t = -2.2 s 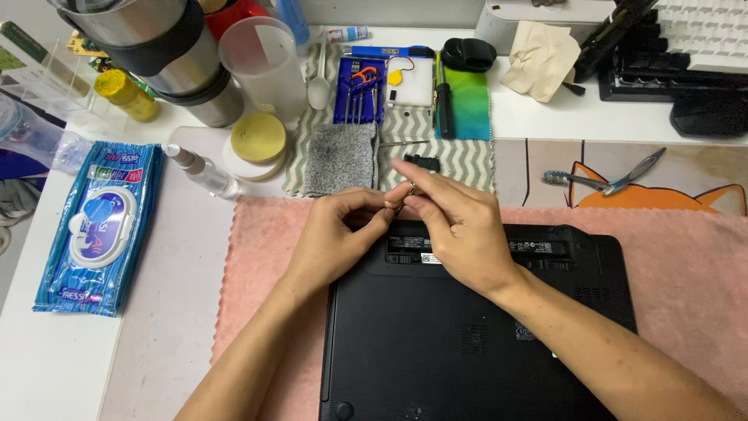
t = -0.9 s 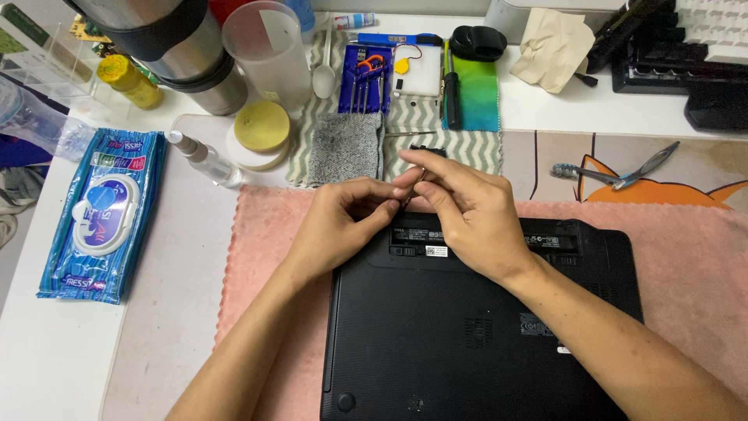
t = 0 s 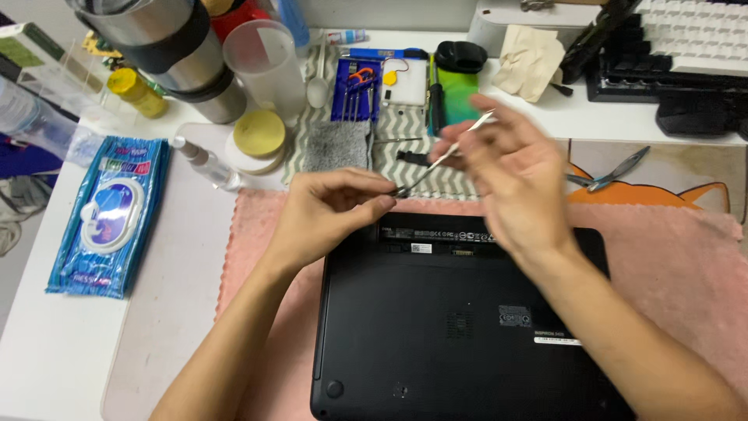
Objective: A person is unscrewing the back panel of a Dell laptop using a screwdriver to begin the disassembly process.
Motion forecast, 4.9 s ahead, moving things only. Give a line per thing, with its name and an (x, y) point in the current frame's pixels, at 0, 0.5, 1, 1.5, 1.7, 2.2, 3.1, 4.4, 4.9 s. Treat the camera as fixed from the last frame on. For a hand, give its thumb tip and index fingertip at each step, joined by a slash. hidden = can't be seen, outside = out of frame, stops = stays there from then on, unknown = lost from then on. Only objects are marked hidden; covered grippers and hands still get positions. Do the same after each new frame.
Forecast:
small silver precision screwdriver: (448, 153) (537, 166) (598, 188) (589, 204) (578, 207) (579, 208) (577, 205) (585, 208) (566, 209)
small round black magnet: (400, 192) (488, 201) (536, 200) (511, 197) (500, 195) (506, 195) (509, 205) hidden (542, 215)
left hand: (390, 206)/(392, 189) (462, 202)/(474, 188) (532, 192)/(544, 210) (509, 195)/(507, 178) (512, 202)/(519, 191) (519, 204)/(523, 192) (525, 211)/(529, 206) (541, 201)/(542, 193) (541, 219)/(553, 211)
right hand: (465, 142)/(467, 101) (544, 156)/(564, 125) (599, 183)/(628, 176) (584, 204)/(607, 192) (567, 210)/(588, 201) (566, 210)/(586, 204) (567, 207)/(585, 190) (572, 208)/(589, 188) (576, 207)/(585, 190)

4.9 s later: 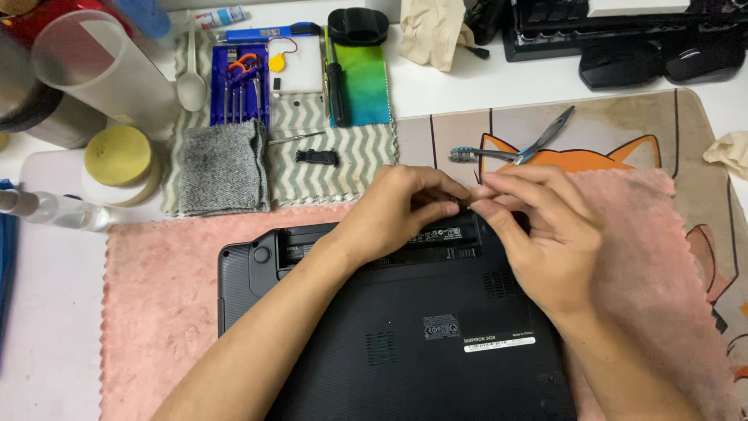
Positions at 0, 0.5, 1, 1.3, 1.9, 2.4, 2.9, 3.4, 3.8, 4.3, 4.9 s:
small silver precision screwdriver: (473, 200) (478, 198) (481, 192) (485, 193) (494, 192) (491, 194) (501, 193) (515, 193) (515, 194) (552, 177) (560, 182)
small round black magnet: (457, 205) (459, 208) (453, 207) (456, 207) (457, 205) (456, 209) (460, 209) (464, 208) (457, 202) (448, 194) (437, 185)
left hand: (456, 209)/(468, 198) (456, 213)/(469, 203) (455, 216)/(465, 205) (454, 214)/(468, 203) (447, 204)/(460, 202) (450, 210)/(460, 204) (457, 210)/(467, 206) (454, 214)/(476, 205) (467, 217)/(482, 207) (466, 202)/(467, 205) (453, 192)/(448, 193)
right hand: (484, 195)/(489, 176) (490, 190)/(492, 164) (485, 195)/(491, 159) (488, 191)/(491, 159) (492, 192)/(491, 153) (497, 193)/(493, 158) (517, 191)/(533, 146) (531, 184)/(553, 158) (524, 185)/(542, 167) (577, 164)/(595, 137) (566, 155)/(588, 146)

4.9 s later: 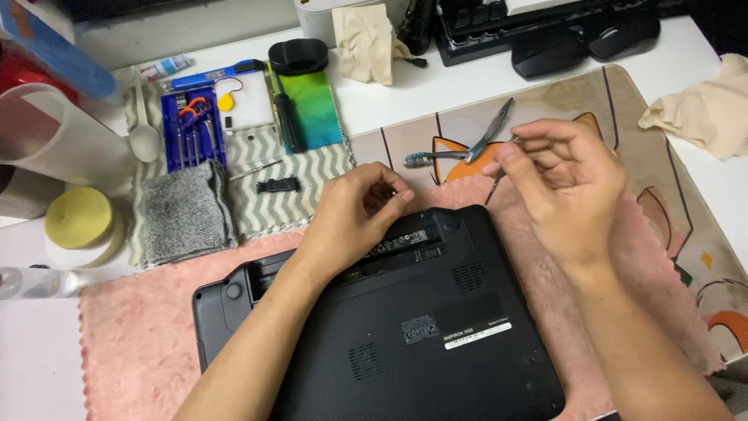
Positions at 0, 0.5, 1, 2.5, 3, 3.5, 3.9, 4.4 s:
small silver precision screwdriver: (501, 172) (496, 180) (508, 172) (512, 194) (490, 208) (487, 205) stops
left hand: (410, 197)/(405, 199) (396, 196)/(403, 188) (393, 190)/(404, 178) (405, 200)/(415, 192) (403, 190)/(412, 181) (407, 194)/(414, 183) stops
right hand: (501, 146)/(518, 135) (485, 160)/(504, 151) (506, 154)/(518, 146) (498, 188)/(523, 185) (479, 199)/(538, 216) (486, 190)/(517, 206) (491, 199)/(508, 198) (461, 207)/(536, 186)

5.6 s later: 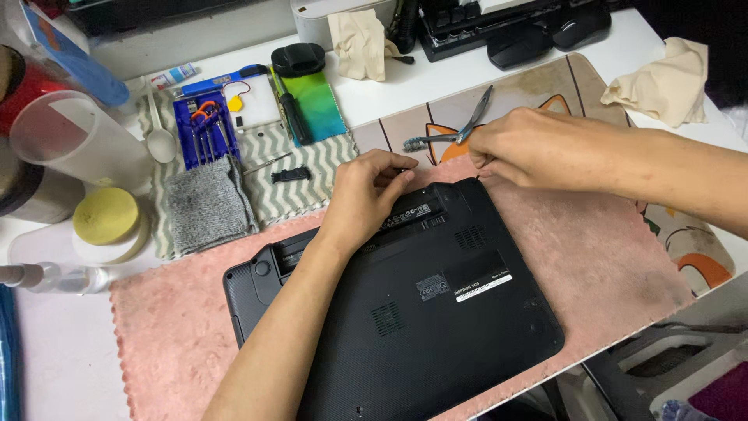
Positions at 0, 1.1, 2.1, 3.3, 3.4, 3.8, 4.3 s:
small silver precision screwdriver: (484, 168) (486, 171) (487, 165) (497, 164) (495, 163) (462, 181) (478, 242)
small round black magnet: hidden hidden (407, 166) (469, 167) (469, 168) hidden hidden
left hand: (410, 174)/(415, 167) (419, 175)/(421, 166) (419, 172)/(420, 159) (475, 178)/(486, 146) (474, 182)/(484, 155) (435, 205)/(438, 203) (307, 188)/(318, 179)
right hand: (488, 170)/(489, 164) (489, 175)/(496, 170) (495, 172)/(489, 163) (509, 162)/(506, 156) (506, 166)/(499, 157) (470, 186)/(482, 176) (477, 253)/(480, 243)

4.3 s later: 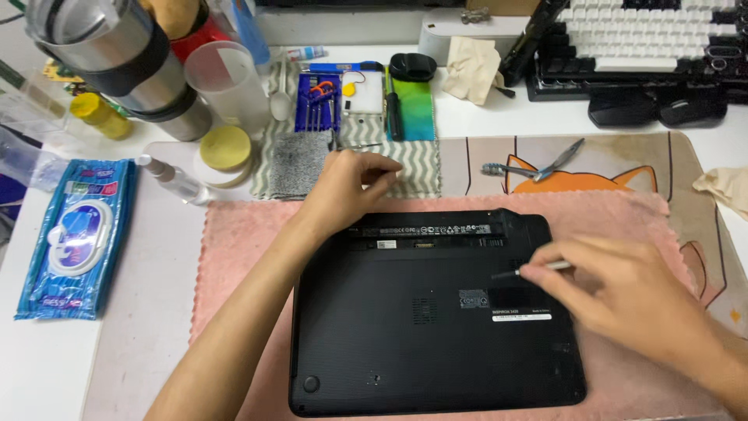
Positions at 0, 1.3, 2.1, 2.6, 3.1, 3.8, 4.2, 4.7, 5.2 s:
small silver precision screwdriver: (534, 270) (446, 279) (448, 223) (428, 188) (431, 189) (438, 194) (450, 189) (626, 264) (617, 285)
small round black magnet: hidden (424, 253) hidden hidden (393, 198) (403, 195) (415, 187) (591, 238) (587, 252)
left hand: (391, 177)/(402, 173) (421, 257)/(428, 250) (357, 127)/(371, 131) (362, 119)/(378, 124) (343, 209)/(355, 207) (461, 388)/(466, 350) (470, 418)/(492, 367) outside/(497, 371) (488, 416)/(509, 386)
right hand: (530, 279)/(535, 273) (424, 270)/(417, 254) (445, 207)/(435, 199) (423, 175)/(423, 171) (433, 179)/(426, 170) (435, 201)/(430, 187) (463, 188)/(453, 185) (627, 268)/(626, 259) (566, 332)/(560, 312)

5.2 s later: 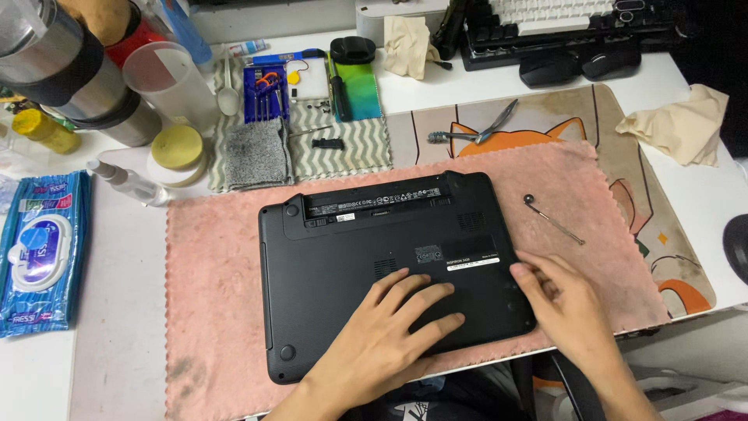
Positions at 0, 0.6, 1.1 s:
left hand: (448, 348)/(461, 317) (446, 337)/(485, 330) (485, 384)/(495, 383)
right hand: (517, 271)/(513, 256) (553, 291)/(524, 289) (554, 298)/(526, 291)

